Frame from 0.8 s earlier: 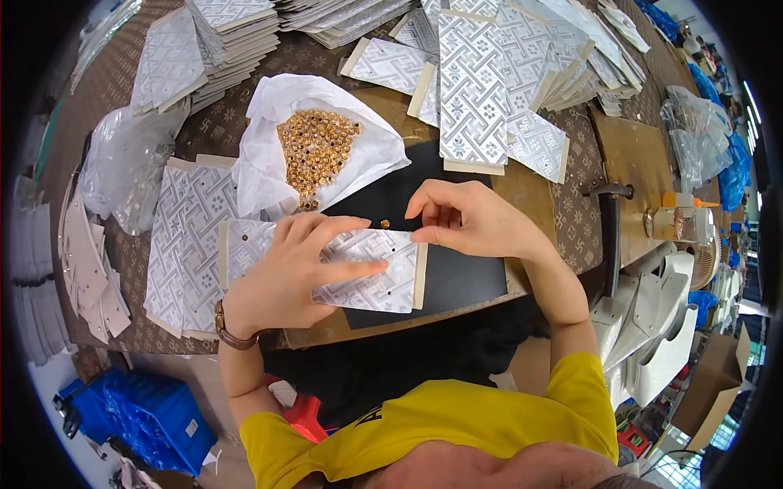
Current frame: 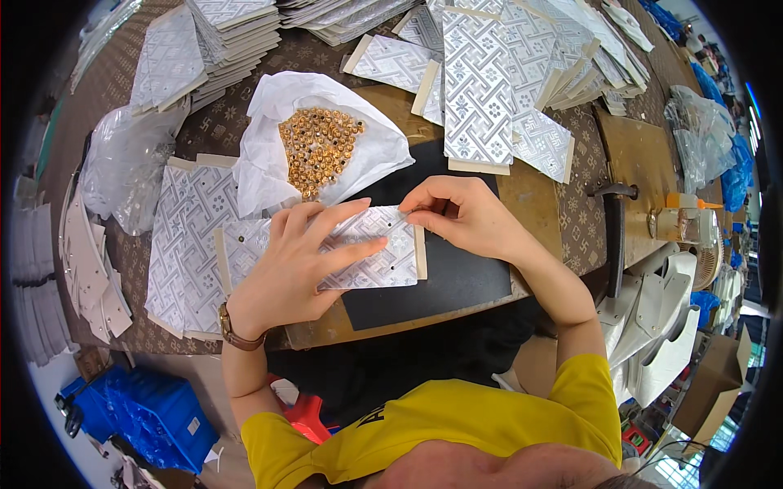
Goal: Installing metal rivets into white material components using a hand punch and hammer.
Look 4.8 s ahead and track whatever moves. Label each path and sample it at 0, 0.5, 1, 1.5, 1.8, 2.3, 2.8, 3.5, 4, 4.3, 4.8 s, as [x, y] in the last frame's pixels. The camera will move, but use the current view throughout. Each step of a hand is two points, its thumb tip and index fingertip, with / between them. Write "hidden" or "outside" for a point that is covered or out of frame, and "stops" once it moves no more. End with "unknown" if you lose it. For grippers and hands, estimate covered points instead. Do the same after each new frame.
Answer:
patterned panel with plain white reverse: [322, 251] [329, 245] [325, 241] [325, 236] [314, 246] [316, 242] [315, 246] [314, 246] [315, 245] [321, 243] [183, 213]
dark-handled hammer: [614, 222] [614, 222] [614, 222] [614, 222] [614, 222] [614, 222] [614, 222] [614, 213] [494, 245] [444, 215] [601, 216]
small brass rivet cap: hidden hidden hidden hidden hidden [476, 188] [382, 213] [388, 220] [388, 220] hidden hidden
left hand: [335, 280]/[383, 248] [336, 277]/[381, 245] [336, 280]/[373, 244] [345, 275]/[384, 243] [345, 277]/[383, 245] [342, 274]/[380, 243] [344, 276]/[380, 248] [339, 275]/[378, 247] [340, 274]/[376, 248] [344, 273]/[379, 249] [148, 233]/[210, 155]
right hand: [412, 220]/[408, 209] [423, 203]/[419, 191] [574, 181]/[574, 174] [565, 172]/[568, 166] [565, 169]/[569, 166] [489, 187]/[487, 180] [406, 225]/[394, 211] [614, 220]/[627, 217] [524, 282]/[515, 239] [487, 244]/[471, 205] [604, 219]/[617, 199]

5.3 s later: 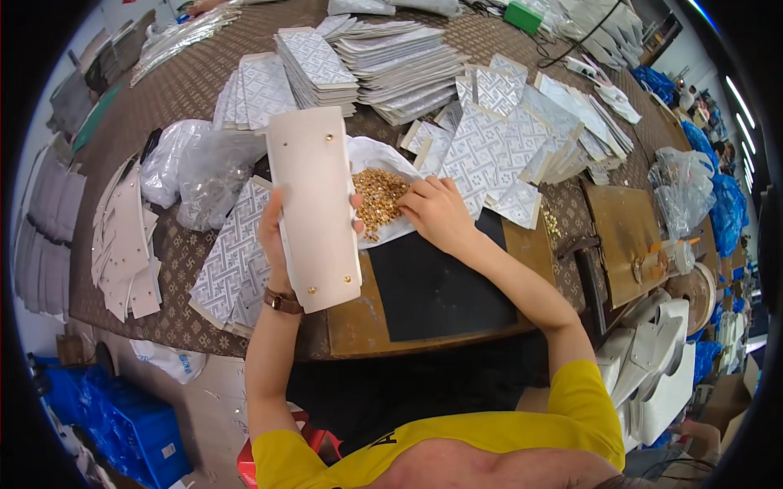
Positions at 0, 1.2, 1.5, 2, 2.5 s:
patterned panel with plain white reverse: [314, 208] [372, 249] [372, 249] [370, 249] [374, 244]
left hand: [267, 187]/[328, 157] [384, 280]/[410, 257] [397, 287]/[413, 256] [393, 281]/[411, 255] [391, 276]/[414, 263]
right hand: [404, 212]/[403, 204] [444, 249]/[441, 237] [442, 249]/[438, 237] [440, 247]/[434, 236] [444, 243]/[441, 232]

